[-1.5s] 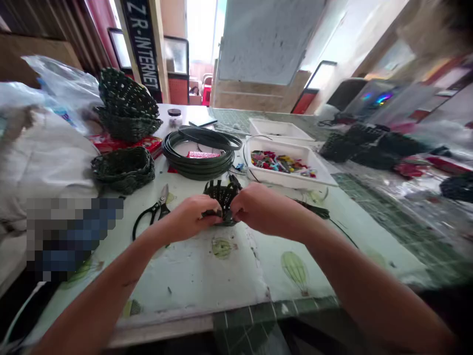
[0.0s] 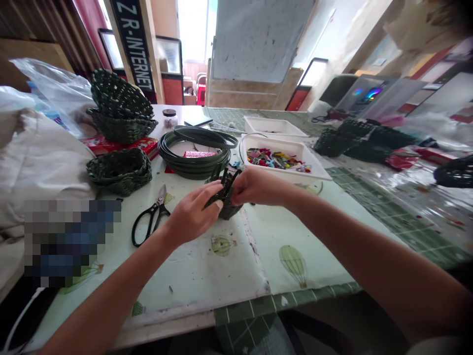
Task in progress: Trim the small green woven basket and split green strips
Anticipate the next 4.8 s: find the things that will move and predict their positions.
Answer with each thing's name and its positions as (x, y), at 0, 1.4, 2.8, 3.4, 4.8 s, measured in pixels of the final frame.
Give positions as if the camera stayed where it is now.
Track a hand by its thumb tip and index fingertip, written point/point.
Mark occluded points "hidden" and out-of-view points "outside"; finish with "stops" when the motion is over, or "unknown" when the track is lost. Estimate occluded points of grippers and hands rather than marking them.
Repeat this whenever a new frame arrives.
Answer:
small green woven basket: (227, 195) (232, 213) (230, 213) (230, 211) (170, 186)
black-handled scissors: (154, 212) (154, 212) (154, 212) (154, 212) (144, 224)
left hand: (218, 211)/(224, 207) (222, 212)/(229, 210) (222, 214)/(229, 213) (228, 217)/(227, 211) (171, 171)/(161, 158)
right hand: (237, 203)/(234, 205) (232, 206)/(231, 205) (234, 203)/(234, 199) (239, 196)/(234, 198) (151, 238)/(153, 223)

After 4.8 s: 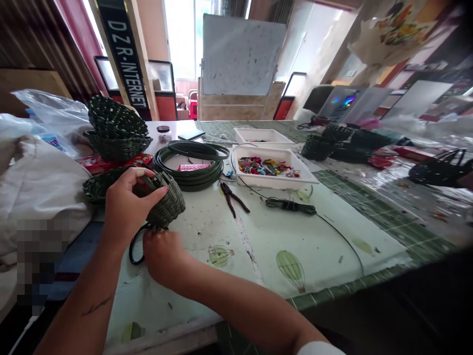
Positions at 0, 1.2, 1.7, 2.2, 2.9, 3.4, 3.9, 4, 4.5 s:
small green woven basket: (164, 200) (202, 227) stops
black-handled scissors: (140, 240) (264, 268) (246, 250) (240, 246) (245, 239) (243, 231) (241, 223) (237, 223) (250, 224)
left hand: (165, 186)/(155, 175) (210, 215)/(208, 207) (204, 203)/(212, 198) (205, 202)/(207, 202) (207, 204)/(207, 206) (205, 201)/(204, 204) (209, 204)/(205, 204) (209, 204)/(205, 204) (210, 206)/(209, 207)
right hand: (148, 254)/(149, 238) (278, 295)/(280, 280) (243, 268)/(253, 268) (238, 269)/(254, 256) (244, 259)/(259, 254) unknown

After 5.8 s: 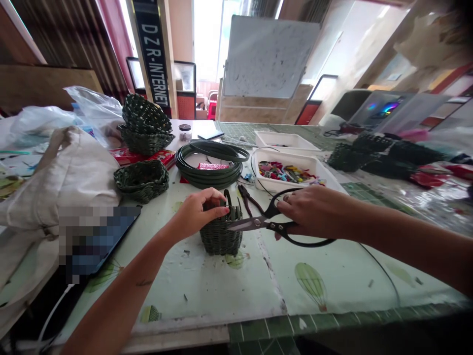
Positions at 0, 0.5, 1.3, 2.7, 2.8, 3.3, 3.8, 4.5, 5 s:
small green woven basket: (221, 229) (220, 225) (207, 212) (209, 215) (208, 214) (208, 215) (208, 214) (212, 214) (212, 215)
black-handled scissors: (273, 222) (268, 235) (270, 229) (258, 224) stops
left hand: (229, 211)/(225, 203) (222, 199)/(218, 201) (208, 187)/(204, 189) (214, 189)/(206, 201) (213, 191)/(207, 199) (209, 206)/(210, 189) (208, 210)/(212, 198) (205, 211)/(206, 207) (207, 216)/(205, 213)
right hand: (277, 226)/(286, 214) (273, 229)/(281, 226) (273, 237)/(283, 232) (224, 211)/(237, 222) (224, 210)/(235, 221) (215, 220)/(226, 196) (203, 228)/(217, 191) (208, 227)/(223, 193) (208, 230)/(223, 193)

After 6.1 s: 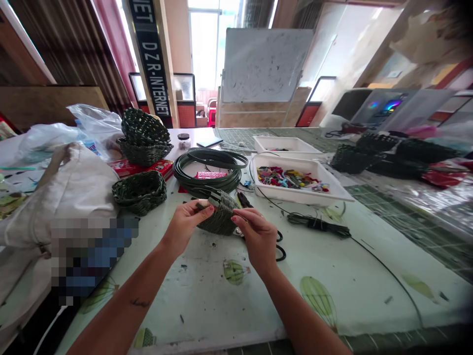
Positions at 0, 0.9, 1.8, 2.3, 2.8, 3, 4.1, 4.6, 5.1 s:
small green woven basket: (219, 213) (219, 213) (224, 217) (219, 214) (216, 218) (218, 218) (214, 216) (204, 210) (205, 215)
left hand: (215, 207)/(216, 205) (220, 213)/(220, 213) (229, 220)/(228, 215) (233, 230)/(235, 227) (228, 225)/(228, 224) (228, 225)/(227, 221) (228, 229)/(230, 224) (219, 228)/(227, 220) (222, 233)/(230, 225)
right hand: (234, 216)/(233, 212) (245, 223)/(229, 218) (247, 216)/(239, 207) (248, 229)/(245, 227) (244, 226)/(241, 230) (242, 225)/(239, 228) (240, 226)/(237, 228) (231, 222)/(229, 217) (227, 221)/(227, 224)

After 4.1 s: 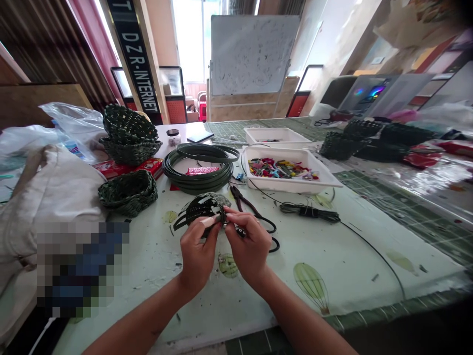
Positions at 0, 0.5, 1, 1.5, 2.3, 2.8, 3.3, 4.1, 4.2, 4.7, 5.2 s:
small green woven basket: (204, 212) (194, 207) (196, 211) (198, 213) (199, 212) (201, 209) (200, 208) (205, 208) (204, 210) (208, 215) (212, 215)
left hand: (219, 224)/(221, 218) (211, 224)/(218, 215) (214, 228)/(222, 219) (217, 233)/(225, 223) (215, 230)/(222, 222) (217, 227)/(220, 224) (214, 226)/(216, 228) (214, 225)/(218, 226) (213, 228)/(216, 233) (220, 237)/(223, 243) (223, 240)/(227, 246)
right hand: (231, 220)/(228, 222) (223, 216)/(221, 212) (219, 215)/(219, 219) (222, 218)/(220, 219) (219, 215)/(222, 222) (227, 212)/(223, 208) (221, 217)/(216, 211) (222, 217)/(218, 205) (223, 218)/(217, 207) (228, 215)/(221, 217) (239, 212)/(229, 212)

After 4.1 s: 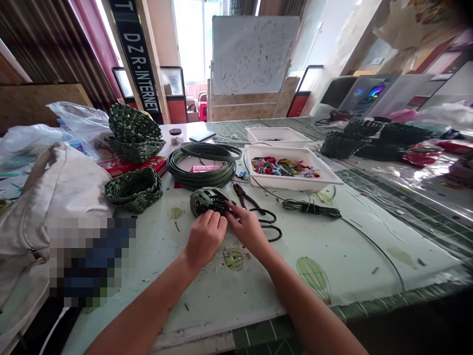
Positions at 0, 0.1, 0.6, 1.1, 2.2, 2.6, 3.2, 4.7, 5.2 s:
small green woven basket: (210, 204) (210, 206) (213, 211) (217, 211) (196, 191) (200, 194) (199, 193) (216, 209) (207, 198)
black-handled scissors: (266, 224) (266, 224) (266, 224) (266, 224) (247, 223) (247, 222) (246, 216) hidden (266, 225)
left hand: (220, 220)/(223, 222) (219, 223)/(222, 229) (226, 232)/(229, 238) (229, 235)/(233, 241) (208, 206)/(206, 204) (196, 205)/(194, 179) (195, 204)/(197, 195) (224, 230)/(229, 224) (218, 214)/(216, 210)
right hand: (227, 213)/(222, 202) (228, 214)/(222, 204) (232, 211)/(226, 214) (244, 208)/(235, 208) (248, 219)/(251, 218) (256, 228)/(247, 218) (251, 223)/(251, 218) (234, 220)/(241, 225) (226, 217)/(223, 215)

